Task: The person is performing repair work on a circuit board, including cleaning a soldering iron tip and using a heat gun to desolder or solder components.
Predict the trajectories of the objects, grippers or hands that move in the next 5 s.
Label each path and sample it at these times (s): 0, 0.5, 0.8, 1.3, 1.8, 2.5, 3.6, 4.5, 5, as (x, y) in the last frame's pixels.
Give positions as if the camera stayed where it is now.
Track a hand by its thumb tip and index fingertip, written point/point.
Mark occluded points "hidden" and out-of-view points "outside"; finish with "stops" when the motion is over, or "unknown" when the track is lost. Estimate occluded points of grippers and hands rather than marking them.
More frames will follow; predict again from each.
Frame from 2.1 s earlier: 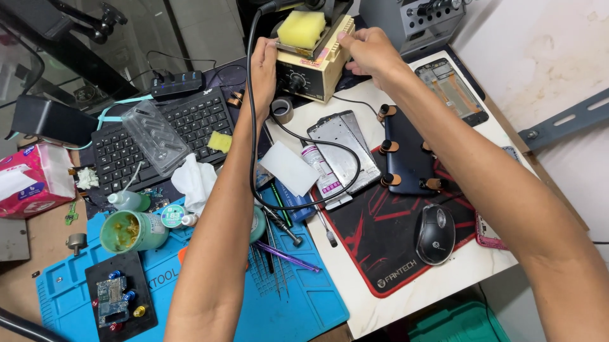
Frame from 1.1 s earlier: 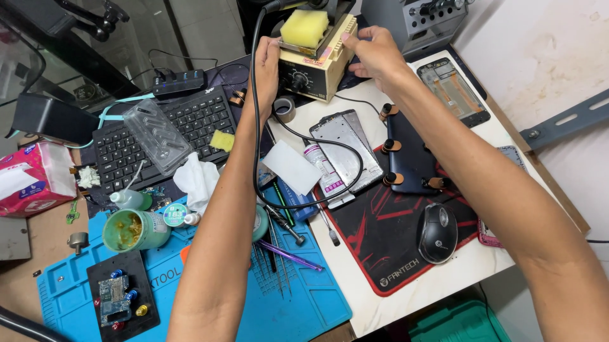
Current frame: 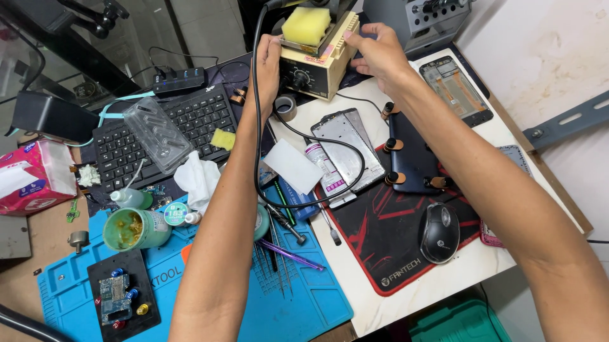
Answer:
cream soldering station with yellow sponge: (316, 53) (316, 54) (316, 53) (320, 51) (330, 48) (343, 50) (335, 53) stops
black holder with circuit board: (123, 294) (123, 294) (123, 294) (123, 294) (123, 294) (123, 294) (123, 294) (125, 293) (142, 274)
orange pad with chip: (186, 253) (186, 253) (186, 253) (186, 253) (186, 253) (186, 253) (186, 253) (203, 264) (206, 261)
left hand: (276, 39)/(283, 52) (275, 39)/(283, 52) (275, 40)/(286, 52) (287, 41)/(291, 54) (304, 47)/(304, 58) (317, 55)/(315, 65) (279, 119)/(271, 134) (80, 303)/(80, 294) (155, 288)/(79, 279)
right hand: (347, 31)/(360, 30) (341, 41)/(345, 37) (343, 40)/(344, 37) (351, 36)/(345, 23) (363, 21)/(354, 13) (355, 12)/(346, 21) (365, 116)/(362, 108) (182, 277)/(170, 271) (185, 279)/(175, 270)

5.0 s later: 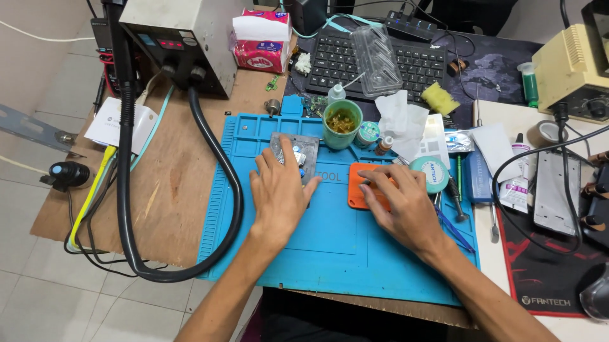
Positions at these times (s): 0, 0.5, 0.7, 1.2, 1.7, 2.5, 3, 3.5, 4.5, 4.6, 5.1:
black holder with circuit board: (294, 166) (294, 166) (297, 166) (298, 175) (315, 183) (333, 188) (343, 190) (331, 188) (315, 187) (315, 187) (327, 194)
orange pad with chip: (373, 186) (375, 186) (376, 187) (378, 187) (375, 187) (388, 188) (391, 189) (386, 188) (379, 187) (380, 188) (390, 193)
left hand: (318, 182)/(281, 138) (315, 178)/(284, 135) (314, 181)/(284, 136) (305, 204)/(295, 142) (316, 215)/(326, 152) (325, 218)/(356, 158) (335, 219)/(366, 155) (322, 216)/(353, 158) (310, 218)/(333, 163) (314, 216)/(335, 163) (326, 222)/(349, 166)
right hand: (364, 188)/(361, 176) (365, 189)/(365, 175) (359, 199)/(360, 176) (370, 212)/(370, 165) (365, 192)/(368, 178) (378, 191)/(379, 182) (397, 185)/(400, 182) (383, 193)/(385, 185) (375, 206)/(384, 171) (376, 213)/(384, 167) (389, 222)/(391, 169)

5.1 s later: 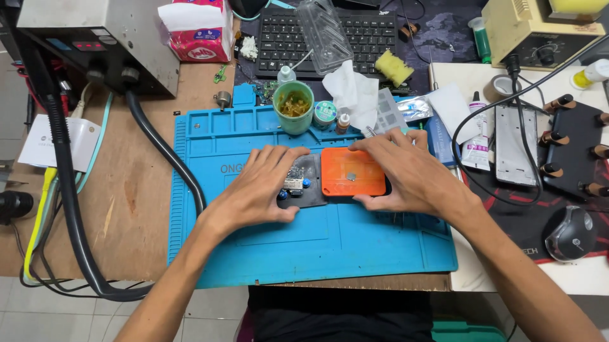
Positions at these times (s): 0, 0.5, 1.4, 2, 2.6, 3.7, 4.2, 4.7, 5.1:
black holder with circuit board: (293, 182) (307, 179) (332, 173) (328, 179) (342, 176) (340, 177) (345, 177) (343, 177) (340, 181)
orange pad with chip: (353, 172) (356, 173) (243, 180) stops
crumpled white tissue: (352, 92) (352, 92) (352, 92) (352, 92) (352, 92) (352, 92) (352, 92) (347, 87) (367, 106)
left hand: (294, 212)/(308, 152) (349, 215)/(354, 129) (246, 207)/(253, 147) (308, 209)/(319, 150) (329, 208)/(334, 155) (269, 137)/(257, 95) (311, 161)/(332, 160) (310, 156)/(330, 160) (335, 162)/(329, 143)
right hand: (356, 202)/(352, 148) (361, 203)/(357, 146) (258, 202)/(248, 160) (343, 206)/(339, 153) (367, 166)/(373, 155) (391, 143)/(384, 138) (401, 133)/(395, 124) (383, 114)/(350, 103) (398, 111)/(394, 93)

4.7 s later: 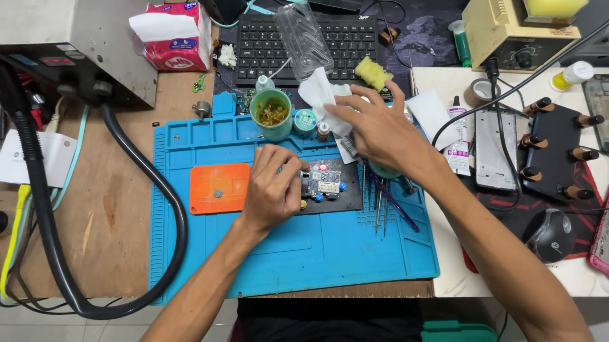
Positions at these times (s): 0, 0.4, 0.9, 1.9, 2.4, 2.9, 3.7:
crumpled white tissue: (325, 97) (343, 118) (326, 175) (239, 144) stops
purple toothbrush: (384, 191) (384, 191) (381, 184) (374, 171) (259, 175) (251, 175) (359, 116)
black heat gun with hose: (11, 85) (11, 85) (11, 85) (11, 85) (11, 85) (16, 81) outside
left hand: (289, 169)/(309, 172) (313, 175)/(305, 156) (317, 175)/(314, 170) (185, 134)/(176, 125) (71, 132)/(84, 118) (4, 115)/(52, 112) outside
right hand: (363, 123)/(330, 112) (372, 123)/(369, 106) (337, 179)/(328, 159) (384, 195)/(391, 178) (284, 198)/(281, 187) (272, 192)/(272, 185) (358, 128)/(342, 118)

